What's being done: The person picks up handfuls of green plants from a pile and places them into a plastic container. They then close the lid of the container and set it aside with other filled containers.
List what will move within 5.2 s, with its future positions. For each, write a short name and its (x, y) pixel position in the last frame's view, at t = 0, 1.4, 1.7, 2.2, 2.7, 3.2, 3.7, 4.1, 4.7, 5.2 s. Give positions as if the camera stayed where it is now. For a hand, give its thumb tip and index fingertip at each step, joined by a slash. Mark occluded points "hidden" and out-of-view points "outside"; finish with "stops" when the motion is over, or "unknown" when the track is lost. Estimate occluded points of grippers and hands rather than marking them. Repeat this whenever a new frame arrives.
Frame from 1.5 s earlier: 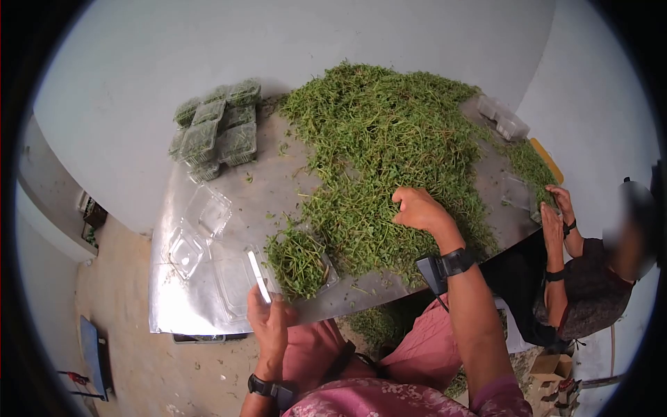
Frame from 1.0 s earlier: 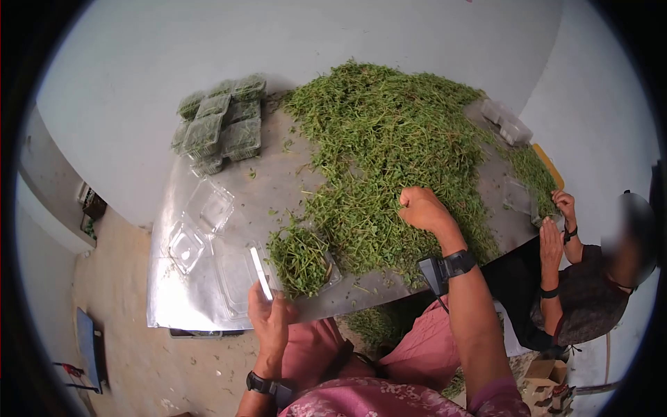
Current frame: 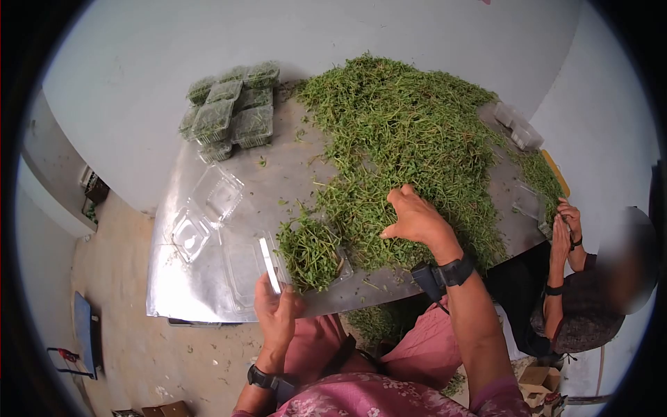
right hand: (388, 232)/(395, 205) (303, 246)/(306, 228) (302, 261)/(293, 243) (299, 264)/(294, 258) (396, 200)/(379, 186) (409, 196)/(395, 188) (404, 217)/(402, 207) (397, 219)/(403, 205) (405, 205)/(408, 203) (379, 240)/(394, 219)

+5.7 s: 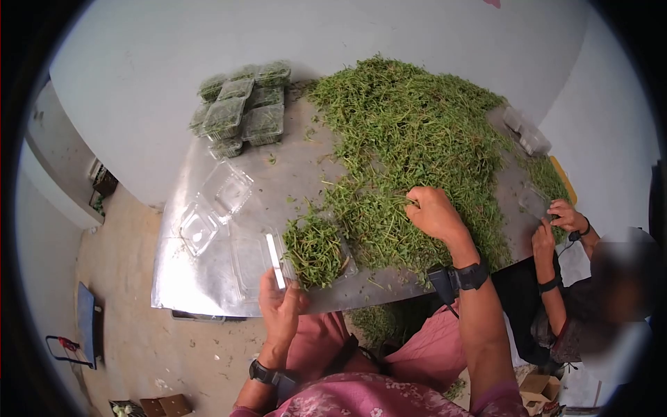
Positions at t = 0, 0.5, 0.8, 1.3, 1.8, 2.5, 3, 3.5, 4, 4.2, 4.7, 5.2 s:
handful of green sprigs: (404, 201) (375, 198) (312, 220) (305, 239) (301, 245) (301, 248) hidden hidden hidden hidden hidden hidden
left hand: (294, 281)/(283, 265) (297, 282)/(284, 265) (297, 284)/(285, 267) (296, 283)/(285, 266) (297, 283)/(284, 266) (299, 285)/(285, 267) (298, 285)/(283, 266) (298, 284)/(280, 265) (295, 283)/(286, 267) (292, 283)/(277, 267) (302, 273)/(267, 249) (292, 277)/(265, 250)
right hand: (410, 207)/(412, 204) (385, 191)/(386, 195) (322, 219)/(323, 220) (316, 249)/(319, 227) (310, 250)/(311, 238) (308, 276)/(306, 272) (316, 267)/(303, 262) (316, 279)/(308, 283) (327, 232)/(318, 224) (325, 234)/(321, 222) (314, 247)/(312, 244) (325, 240)/(318, 231)

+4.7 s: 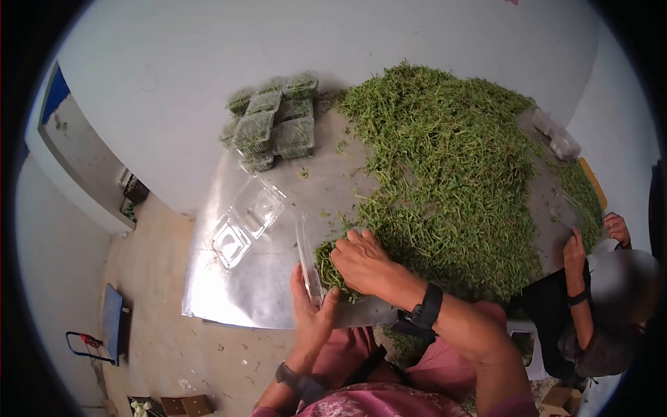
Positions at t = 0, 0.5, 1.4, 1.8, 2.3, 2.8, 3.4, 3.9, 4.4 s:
left hand: (334, 289)/(300, 265) (324, 292)/(298, 266) (327, 289)/(306, 268) (324, 290)/(303, 269) (338, 289)/(304, 266) (325, 295)/(304, 264) (315, 298)/(289, 272) stops
right hand: (347, 263)/(344, 260) (357, 258)/(350, 249) (337, 289)/(337, 288) (360, 251)/(352, 244) (348, 272)/(346, 270) (348, 272)/(346, 270) (394, 230)/(378, 223) (403, 205)/(402, 201) (396, 216)/(395, 212)

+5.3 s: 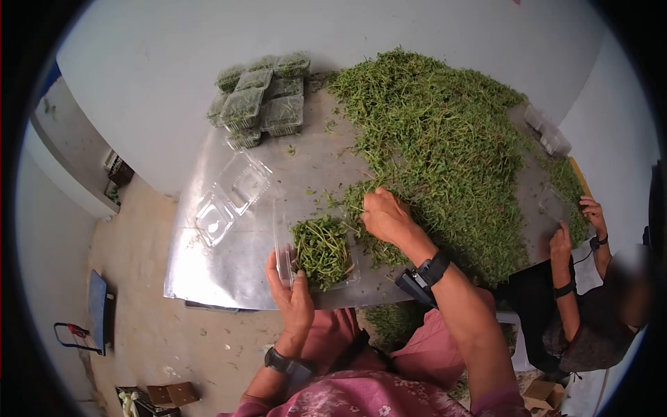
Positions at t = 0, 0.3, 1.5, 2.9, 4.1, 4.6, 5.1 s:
right hand: (366, 212)/(374, 209) (397, 187)/(402, 184) (423, 219)/(427, 209) (427, 215)/(442, 212) (449, 174)/(454, 177) (434, 190)/(438, 188) (416, 216)/(423, 202)

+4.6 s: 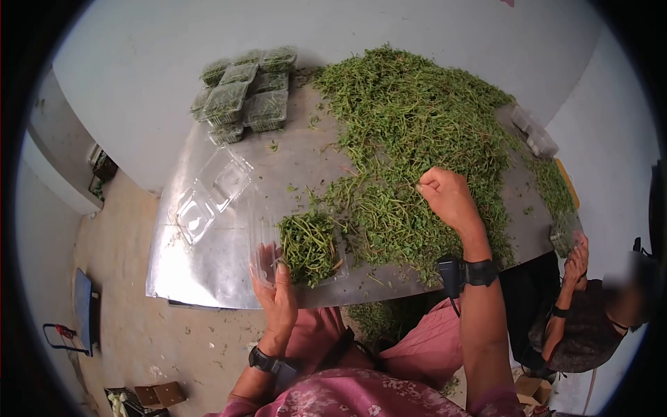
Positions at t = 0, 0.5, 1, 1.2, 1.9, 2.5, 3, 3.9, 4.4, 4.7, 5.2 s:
handful of green sprigs: hidden hidden hidden hidden (407, 212) (327, 222) (307, 231) (304, 239) (303, 228) (307, 225) (305, 232)
right hand: (418, 189)/(422, 186) (399, 215)/(406, 201) (414, 215)/(421, 202) (412, 208)/(422, 194) (415, 219)/(417, 213) (328, 215)/(333, 218) (309, 235)/(314, 218) (317, 242)/(311, 231) (318, 226)/(314, 215) (320, 218)/(316, 204) (309, 222)/(308, 208)

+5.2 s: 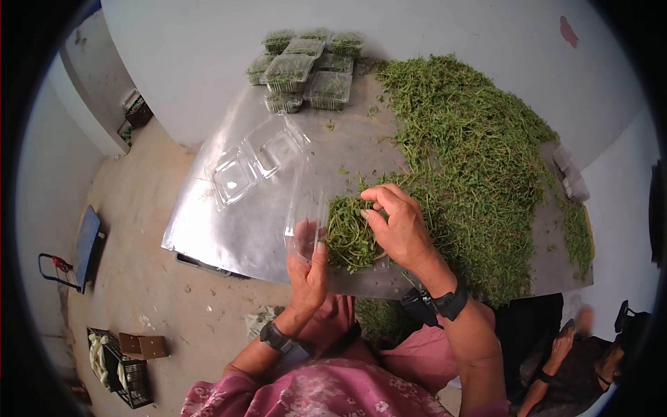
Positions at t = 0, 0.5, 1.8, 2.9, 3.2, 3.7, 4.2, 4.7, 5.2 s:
handful of green sprigs: (361, 217) (347, 220) hidden hidden hidden hidden hidden hidden hidden
left hand: (322, 244)/(306, 221) (333, 249)/(307, 221) (331, 249)/(306, 222) (317, 249)/(306, 221) (305, 252)/(304, 221) (327, 247)/(309, 222) (330, 247)/(311, 220) (331, 246)/(311, 219) (325, 246)/(309, 219)
right hand: (367, 208)/(369, 194) (347, 236)/(349, 235) (405, 220)/(406, 208) (359, 250)/(360, 238) (349, 257)/(344, 250) (354, 254)/(349, 252) (353, 248)/(345, 216) (353, 245)/(349, 228) (454, 241)/(451, 233)

